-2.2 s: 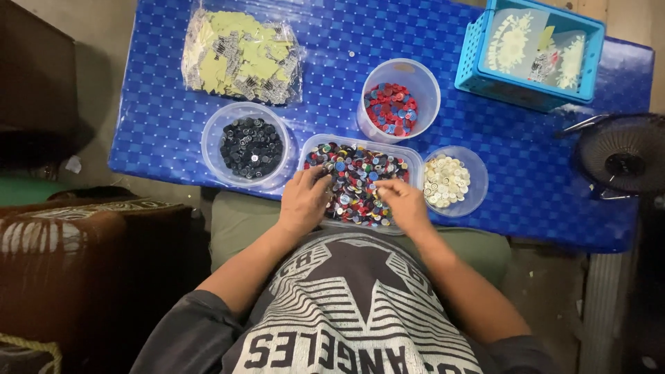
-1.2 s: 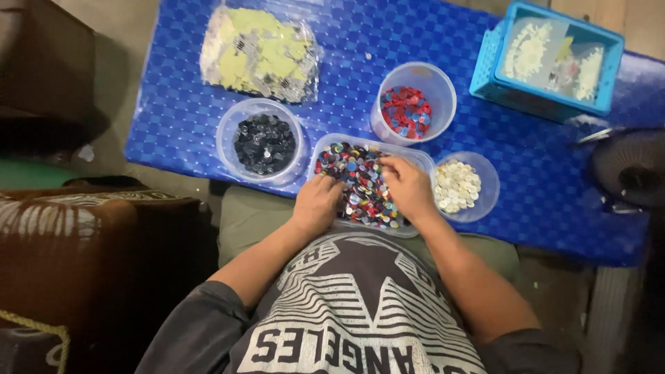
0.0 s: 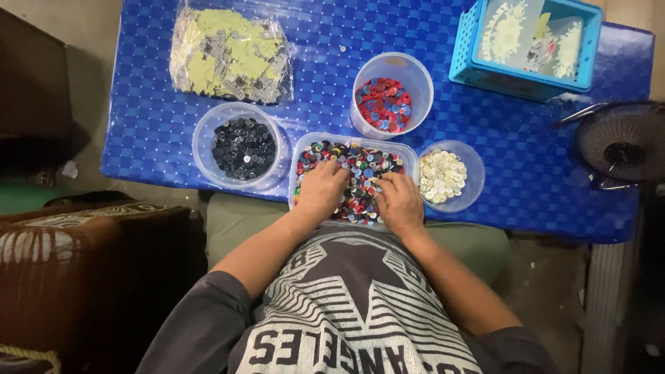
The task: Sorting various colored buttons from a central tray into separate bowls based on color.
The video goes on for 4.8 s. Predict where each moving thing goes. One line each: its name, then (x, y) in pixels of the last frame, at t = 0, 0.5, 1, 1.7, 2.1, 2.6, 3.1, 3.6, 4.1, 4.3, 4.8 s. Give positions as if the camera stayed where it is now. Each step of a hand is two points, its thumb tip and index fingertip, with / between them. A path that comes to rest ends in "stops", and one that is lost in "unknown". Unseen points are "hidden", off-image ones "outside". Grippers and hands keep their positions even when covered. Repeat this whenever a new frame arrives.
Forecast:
left hand: (345, 179)/(341, 176) (336, 179)/(330, 179) (333, 190)/(330, 188) stops
right hand: (373, 190)/(378, 183) (373, 191)/(376, 185) (345, 205)/(351, 202) (384, 179)/(381, 176) (392, 170)/(389, 167) (417, 99)/(413, 98) (331, 145)/(323, 128) (370, 194)/(370, 190) (383, 188)/(380, 183) stops

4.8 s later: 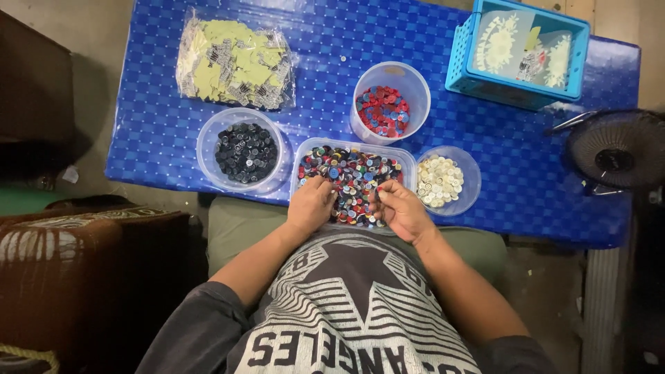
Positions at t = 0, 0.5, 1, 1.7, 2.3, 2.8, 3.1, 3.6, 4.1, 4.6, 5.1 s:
right hand: (381, 193)/(380, 190) (377, 194)/(375, 187) (386, 192)/(381, 186) (382, 192)/(379, 190) (306, 159)/(300, 152) (382, 170)/(374, 166) (391, 152)/(389, 148) (412, 114)/(399, 110) (359, 142)/(356, 131) (404, 117)/(398, 102) (424, 119)/(422, 110)

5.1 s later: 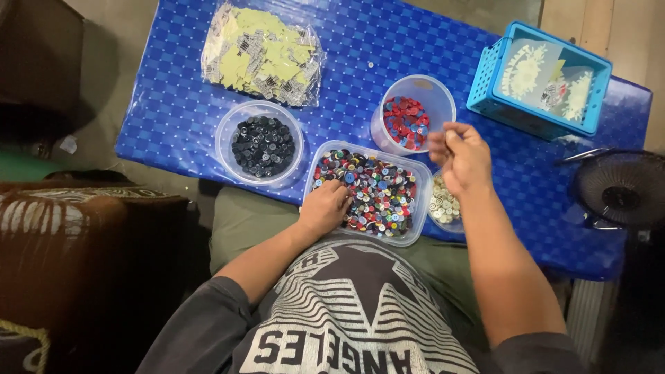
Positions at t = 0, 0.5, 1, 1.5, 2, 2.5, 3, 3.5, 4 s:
right hand: (448, 134)/(447, 125) (433, 130)/(434, 110) (360, 136)/(355, 122) (434, 118)/(430, 111) (409, 129)/(407, 133) (400, 131)/(399, 134) (415, 113)/(421, 109) (429, 123)/(431, 114) (430, 116)/(427, 117)

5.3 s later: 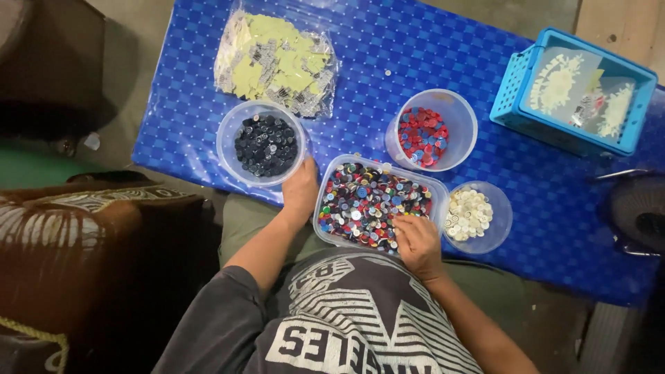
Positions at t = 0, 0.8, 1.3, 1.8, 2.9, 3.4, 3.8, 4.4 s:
clear bowl of black buttons: (262, 143) (262, 143) (262, 143) (262, 143) (262, 143) (286, 158) stops
left hand: (315, 171)/(308, 159) (295, 161)/(297, 157) (348, 195)/(345, 196) (366, 215)/(364, 215) (310, 194)/(307, 184) (326, 187)/(315, 179) (331, 184)/(316, 176) (406, 168)/(417, 156)
right hand: (395, 228)/(392, 224) (401, 226)/(399, 221) (400, 225)/(399, 221) (394, 227)/(391, 220) (409, 209)/(407, 201) (414, 219)/(411, 212) (415, 209)/(412, 203) (408, 213)/(410, 203)

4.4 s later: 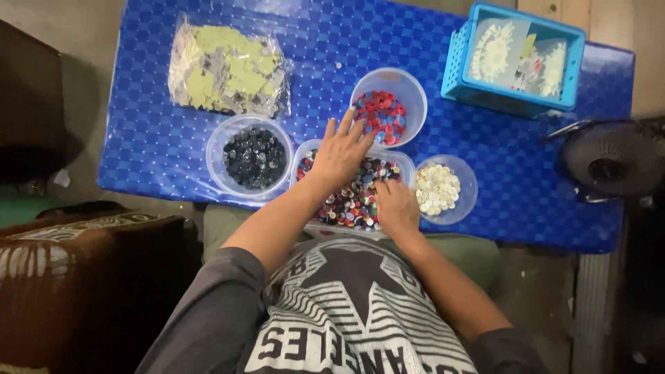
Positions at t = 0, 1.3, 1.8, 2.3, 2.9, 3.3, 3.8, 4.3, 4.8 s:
clear tub of red and blue buttons: (388, 108) (364, 104) stops
left hand: (364, 148)/(371, 135) (331, 199)/(333, 187) (327, 197)/(331, 188) (328, 195)/(330, 188) (356, 194)/(350, 179) (337, 174)/(331, 164) (329, 175)/(328, 170) (335, 191)/(330, 189) (274, 161)/(269, 162)
right hand: (376, 194)/(377, 183) (374, 194)/(375, 195) (384, 192)/(381, 187) (382, 191)/(377, 188) (361, 192)/(359, 178) (389, 189)/(388, 175) (379, 186)/(379, 174) (381, 191)/(378, 183) (375, 190)/(374, 185)

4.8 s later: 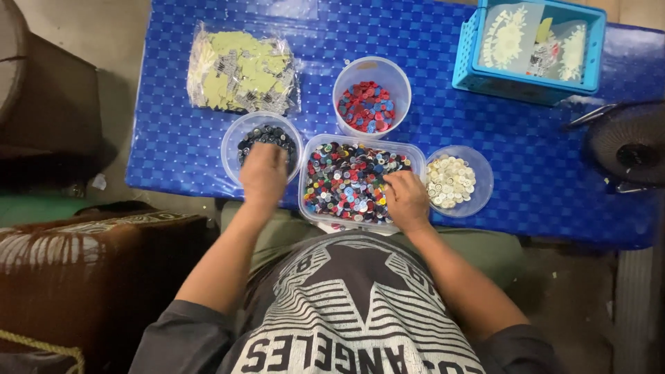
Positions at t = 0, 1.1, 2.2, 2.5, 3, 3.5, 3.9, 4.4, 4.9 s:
left hand: (286, 157)/(281, 158) (328, 191)/(325, 194) (338, 171)/(336, 167) (341, 178)/(343, 165) (358, 192)/(357, 194) (344, 159)/(346, 153) (349, 162)/(348, 160) (343, 175)/(340, 171) (340, 183)/(337, 177)
right hand: (386, 184)/(385, 179) (369, 180)/(369, 180) (390, 189)/(388, 181) (390, 189)/(388, 182) (387, 188)/(387, 183) (388, 189)/(388, 182) (390, 189)/(388, 185) (389, 190)/(387, 185) (385, 181)/(384, 170)

